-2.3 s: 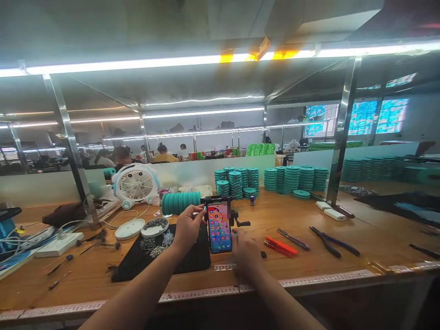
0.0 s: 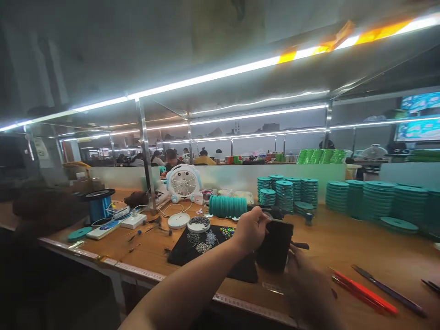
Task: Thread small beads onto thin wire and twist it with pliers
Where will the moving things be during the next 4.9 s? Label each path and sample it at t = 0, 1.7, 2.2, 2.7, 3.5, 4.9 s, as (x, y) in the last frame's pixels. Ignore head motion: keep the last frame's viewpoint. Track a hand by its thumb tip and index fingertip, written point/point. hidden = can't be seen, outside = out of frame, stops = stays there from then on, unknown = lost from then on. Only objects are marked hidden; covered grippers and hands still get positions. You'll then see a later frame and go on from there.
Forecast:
black smartphone: (274, 246) (155, 201) (152, 206) (158, 200) stops
left hand: (268, 218)/(266, 224) (153, 189)/(152, 188) (147, 192)/(146, 191) (163, 195)/(161, 197) (272, 279)/(262, 287) (260, 270)/(259, 273)

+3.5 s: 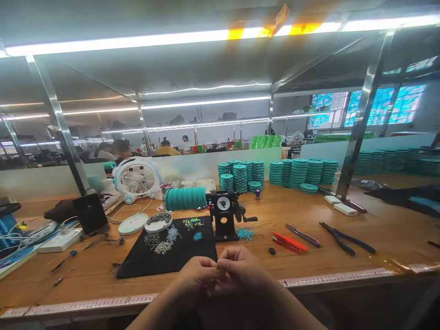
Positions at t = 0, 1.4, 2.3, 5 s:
thin wire with small beads: (217, 266) (215, 261) (205, 264) (206, 267)
left hand: (227, 267)/(219, 277) (217, 262)/(216, 265) (201, 263)/(204, 263) unknown
right hand: (216, 264)/(220, 270) (201, 270)/(198, 283) (209, 261)/(208, 274) (205, 259)/(210, 268)

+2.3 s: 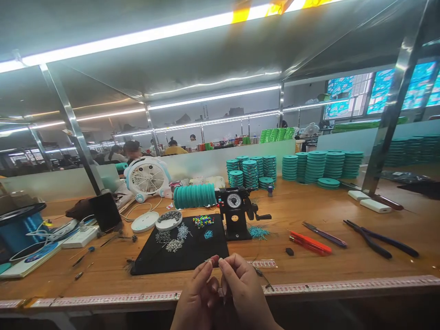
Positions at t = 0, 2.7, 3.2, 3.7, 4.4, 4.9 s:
thin wire with small beads: (216, 262) (218, 265) (212, 266) (214, 263) (209, 270) (210, 272)
right hand: (220, 259)/(220, 272) (216, 257)/(222, 266) (213, 265)/(214, 270) (212, 257)/(217, 265) (208, 270)/(216, 281) (209, 273)/(216, 282)

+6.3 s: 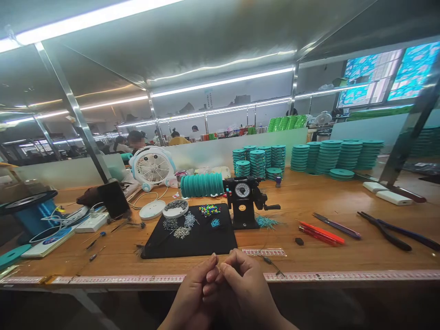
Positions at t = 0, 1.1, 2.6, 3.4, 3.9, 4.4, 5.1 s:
thin wire with small beads: (219, 261) (218, 262) (219, 271) (223, 264) (228, 250) stops
left hand: (216, 254)/(211, 279) (217, 255)/(212, 280) (184, 242)/(191, 237) (192, 236)/(193, 240) (220, 240)/(216, 240) (219, 240)/(209, 243) (226, 254)/(221, 255)

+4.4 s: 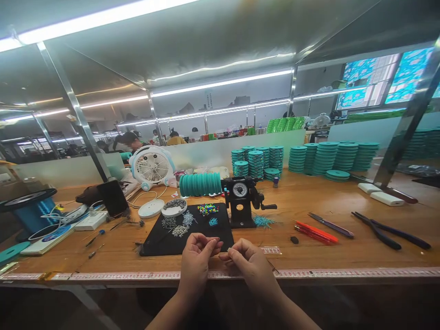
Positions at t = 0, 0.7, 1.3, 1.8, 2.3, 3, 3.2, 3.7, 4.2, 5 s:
thin wire with small beads: (225, 248) (226, 247) (228, 244) (224, 248) (224, 244) (227, 252) (227, 255) (228, 254) (240, 240) (256, 240)
left hand: (216, 238)/(207, 241) (223, 252)/(218, 253) (227, 249)/(224, 244) (220, 247)/(222, 243) (221, 251)/(229, 251) (225, 255)/(232, 262) (223, 259)/(227, 268) (226, 256)/(228, 267) (225, 248)/(223, 259) (243, 236)/(235, 242)
right hand: (228, 246)/(232, 258) (225, 242)/(229, 258) (228, 241)/(230, 248) (225, 253)/(230, 248) (234, 259)/(218, 250) (228, 253)/(230, 263) (230, 255)/(231, 266) (231, 258)/(231, 266) (257, 219)/(263, 226) (281, 233)/(276, 237)

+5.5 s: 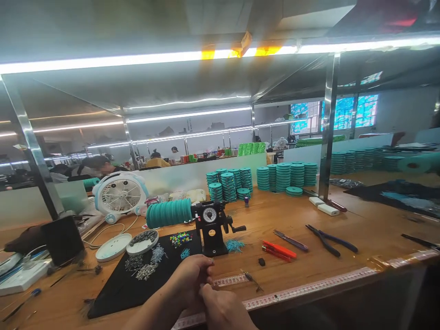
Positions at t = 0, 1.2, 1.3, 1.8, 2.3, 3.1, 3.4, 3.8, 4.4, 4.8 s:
thin wire with small beads: (207, 279) (220, 258) (221, 261) (216, 259) (216, 257) (215, 256) (215, 257) (216, 255) (216, 247) (218, 243)
right hand: (205, 305)/(198, 306) (229, 265)/(228, 272) (232, 263)/(236, 271) (214, 255)/(220, 262) (213, 255)/(219, 261) (217, 255)/(216, 262) (218, 254)/(218, 264) (222, 255)/(221, 266) (218, 235)/(217, 242) (218, 232)/(218, 239)

